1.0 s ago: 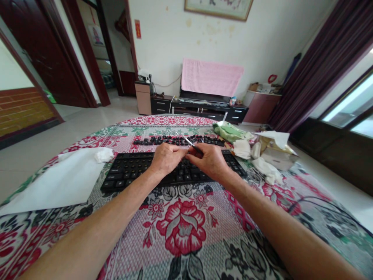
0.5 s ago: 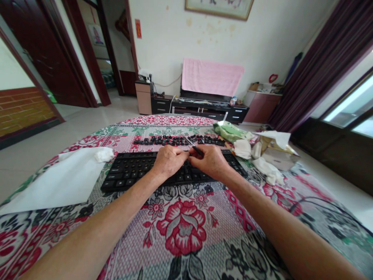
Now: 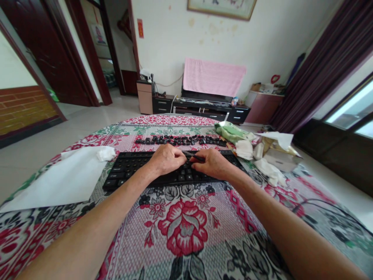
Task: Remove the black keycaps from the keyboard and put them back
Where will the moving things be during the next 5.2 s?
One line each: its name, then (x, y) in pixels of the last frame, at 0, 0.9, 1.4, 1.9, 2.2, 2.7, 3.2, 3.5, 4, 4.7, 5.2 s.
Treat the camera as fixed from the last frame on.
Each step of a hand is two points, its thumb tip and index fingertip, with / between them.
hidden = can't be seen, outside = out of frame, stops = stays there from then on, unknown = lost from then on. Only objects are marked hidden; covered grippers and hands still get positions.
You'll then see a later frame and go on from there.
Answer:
left hand: (184, 159)/(184, 162) (188, 166)/(190, 166) (189, 165)/(189, 166) (190, 166)/(189, 168) (187, 168)/(189, 172) (186, 169)/(185, 169) (183, 165)/(191, 166) (188, 161)/(186, 164) (187, 158)/(188, 161) (190, 160)/(192, 158) (181, 161)/(183, 162)
right hand: (196, 165)/(192, 164) (196, 167)/(192, 167) (195, 167)/(193, 167) (195, 167)/(195, 169) (195, 168)/(193, 168) (194, 168)/(192, 167) (196, 167)/(194, 169) (197, 162)/(195, 163) (194, 159)/(187, 155) (197, 162)/(196, 165) (196, 166)/(194, 165)

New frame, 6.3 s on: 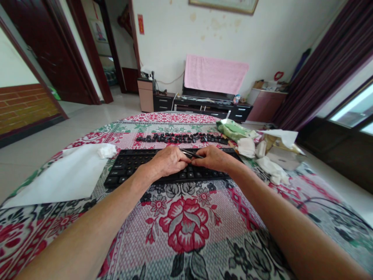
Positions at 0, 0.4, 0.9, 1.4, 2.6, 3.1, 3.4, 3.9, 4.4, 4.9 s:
small black-handled screwdriver: (194, 156) (194, 157) (195, 157) (194, 157) (195, 158) (196, 157) (198, 153) (224, 138) (214, 142) (208, 146)
left hand: (184, 164)/(193, 162) (187, 163)/(192, 162) (188, 163)/(191, 163) (189, 162)/(191, 162) (189, 163)/(191, 162) (190, 163)/(190, 163) (190, 161)/(191, 163) (184, 149)/(184, 151) (174, 158)/(178, 157) (171, 154)/(173, 155)
right hand: (195, 162)/(197, 165) (196, 162)/(195, 163) (197, 164)/(194, 164) (197, 163)/(195, 165) (198, 164)/(196, 165) (198, 163)/(198, 166) (198, 158)/(201, 164) (227, 133)/(220, 139) (210, 142)/(207, 145) (206, 150)/(202, 148)

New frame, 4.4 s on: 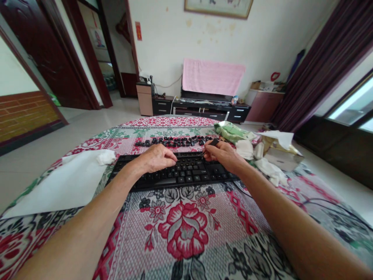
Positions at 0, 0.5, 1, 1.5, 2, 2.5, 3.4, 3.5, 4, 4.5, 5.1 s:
small black-handled screwdriver: (211, 145) (206, 150) (195, 152) (192, 154) (191, 155) (192, 155) (189, 155) (189, 154) (196, 148) (195, 150) (203, 142)
left hand: (173, 163)/(176, 161) (169, 159)/(172, 159) (167, 158)/(169, 158) (168, 158)/(171, 159) (169, 158)/(171, 160) (166, 153)/(166, 155) (178, 170)/(180, 167) (181, 174)/(182, 168) (183, 178)/(182, 168) (184, 166)/(185, 165) (183, 164)/(177, 164)
right hand: (207, 146)/(205, 149) (203, 154)/(200, 152) (191, 157)/(189, 155) (190, 159)/(187, 158) (190, 159)/(186, 163) (190, 160)/(186, 157) (188, 158)/(185, 162) (188, 156)/(185, 160) (195, 151)/(191, 152) (195, 151)/(190, 152) (204, 141)/(198, 142)

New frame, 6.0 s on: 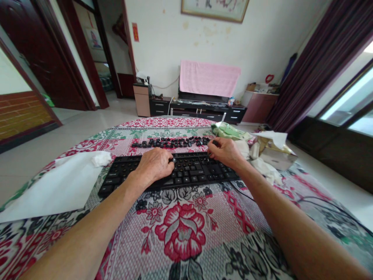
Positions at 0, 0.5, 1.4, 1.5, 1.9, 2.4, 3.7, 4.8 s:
small black-handled screwdriver: (214, 145) (212, 146) (211, 147) (212, 148) (208, 155) (222, 141) (214, 147) (200, 191)
black keycap: hidden hidden hidden hidden hidden hidden (175, 152) (184, 158)
left hand: (174, 162)/(170, 162) (173, 162)/(170, 162) (186, 172)/(184, 166) (186, 173)/(184, 166) (185, 175)/(184, 166) (185, 175)/(184, 166) (176, 151)/(175, 151) (181, 159)/(184, 155)
right hand: (211, 146)/(209, 149) (209, 149)/(208, 153) (207, 146)/(207, 153) (208, 146)/(208, 153) (202, 154)/(203, 157) (218, 140)/(214, 148) (212, 155)/(207, 155) (192, 161)/(184, 156)

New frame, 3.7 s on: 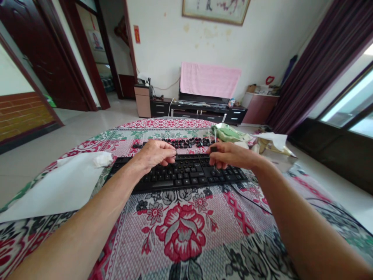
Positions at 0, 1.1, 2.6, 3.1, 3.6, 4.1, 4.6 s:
small black-handled screwdriver: (214, 149) (200, 192) stops
black keycap: (176, 153) (184, 159) (181, 168) stops
left hand: (177, 152)/(176, 152) (182, 160)/(184, 156) (178, 167)/(179, 166) (180, 171)/(182, 170) stops
right hand: (212, 156)/(207, 156) (192, 162)/(184, 157) (186, 170)/(182, 170) stops

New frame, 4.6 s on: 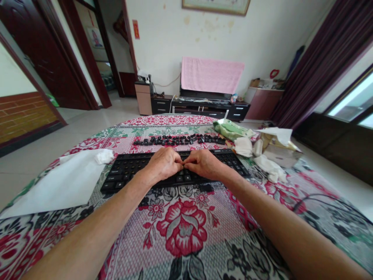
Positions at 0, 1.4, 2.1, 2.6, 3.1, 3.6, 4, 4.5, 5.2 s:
black keycap: (183, 164) (183, 152) (181, 164) stops
left hand: (183, 165)/(184, 166) (180, 152)/(180, 156) (176, 151)/(172, 159) (181, 166)/(182, 166) stops
right hand: (189, 165)/(183, 166) (186, 156)/(184, 155) (187, 167)/(181, 165) (187, 168)/(182, 167) (187, 168)/(184, 167) (188, 166)/(184, 167) stops

